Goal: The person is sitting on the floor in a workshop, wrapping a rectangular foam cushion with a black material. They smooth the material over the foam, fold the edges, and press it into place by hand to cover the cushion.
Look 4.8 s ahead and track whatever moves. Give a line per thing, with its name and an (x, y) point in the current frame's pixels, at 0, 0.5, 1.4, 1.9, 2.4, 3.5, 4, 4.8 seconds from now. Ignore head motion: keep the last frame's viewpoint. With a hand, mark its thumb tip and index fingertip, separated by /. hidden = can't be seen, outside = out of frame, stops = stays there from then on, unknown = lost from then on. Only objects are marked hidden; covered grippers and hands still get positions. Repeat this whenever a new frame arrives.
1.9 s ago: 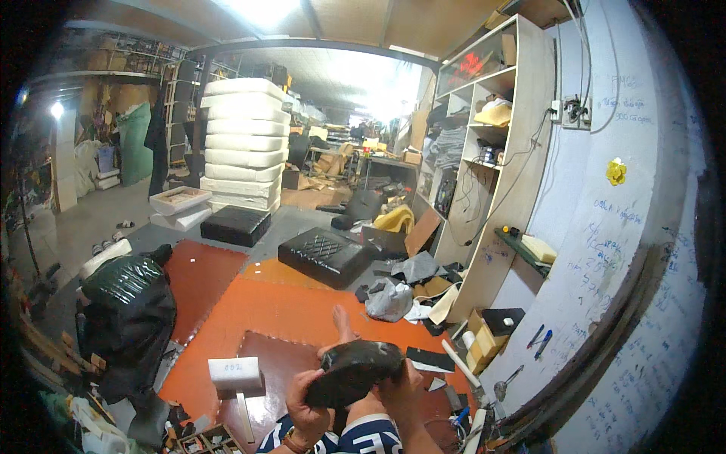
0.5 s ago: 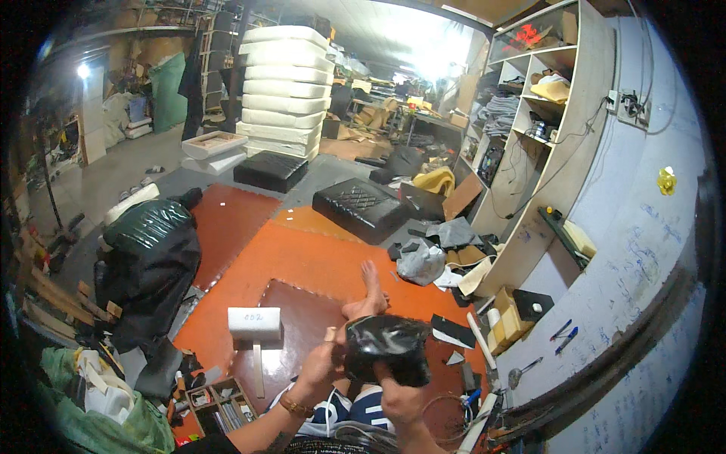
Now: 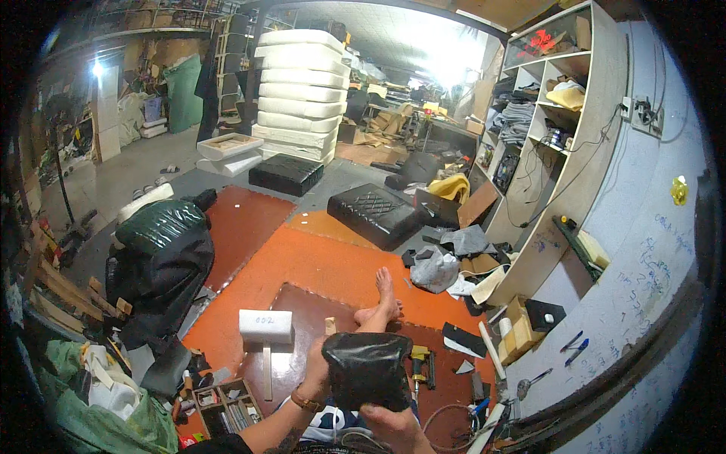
black leather cushion cover: (366, 370) (340, 366) (356, 354) (348, 349) (371, 345) (331, 355) (309, 357) (357, 372)
left hand: (334, 329)/(350, 342) (297, 319)/(311, 341) (298, 325)/(328, 320) (285, 320)/(314, 315) (289, 326)/(321, 326) (297, 347)/(295, 330) (286, 346)/(282, 329) (322, 352)/(317, 341)
right hand: (364, 407)/(362, 369) (406, 363)/(359, 352) (398, 360)/(389, 349) (415, 365)/(387, 349) (436, 355)/(421, 337) (390, 368)/(380, 372) (387, 396)/(379, 392) (400, 364)/(407, 351)

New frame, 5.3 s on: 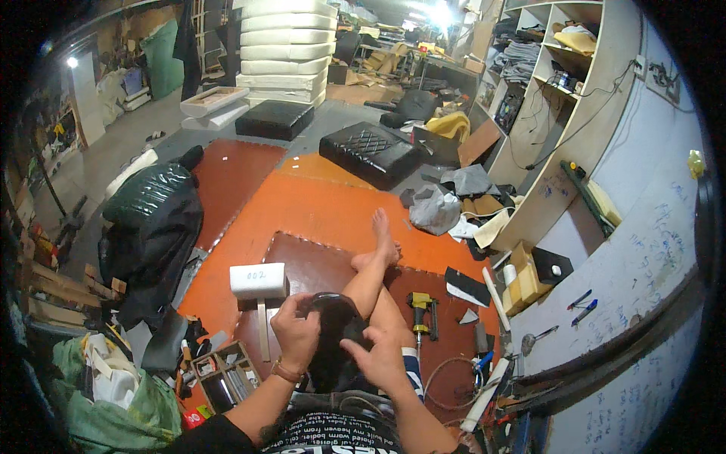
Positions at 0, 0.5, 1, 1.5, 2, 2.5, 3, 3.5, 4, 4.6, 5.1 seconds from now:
black leather cushion cover: (334, 340) (358, 350) (362, 352) (362, 316) (365, 319) (378, 306) (369, 325) (379, 323) (379, 296) (362, 279) (322, 288)
white foam headrest with metal bar: (258, 280) (258, 280) (258, 280) (258, 280) (258, 280) (268, 280) (231, 161) (324, 310) (332, 322) (300, 307) (300, 307)
left hand: (312, 309)/(311, 295) (336, 321)/(341, 325) (343, 338)/(337, 333) (341, 335)/(344, 318) (333, 336)/(323, 305) (281, 339)/(258, 334) (261, 232)/(273, 239) (330, 307)/(334, 315) (359, 337)/(360, 339) (353, 326)/(358, 316) (275, 278)/(286, 264)
right hand: (346, 341)/(356, 344) (373, 321)/(369, 324) (389, 321)/(393, 318) (392, 324)/(369, 323) (394, 307)/(386, 308) (409, 295)/(397, 290) (399, 297)/(386, 289) (411, 292)/(400, 285) (409, 300)/(404, 284) (392, 312)/(383, 285) (374, 305)/(355, 294)

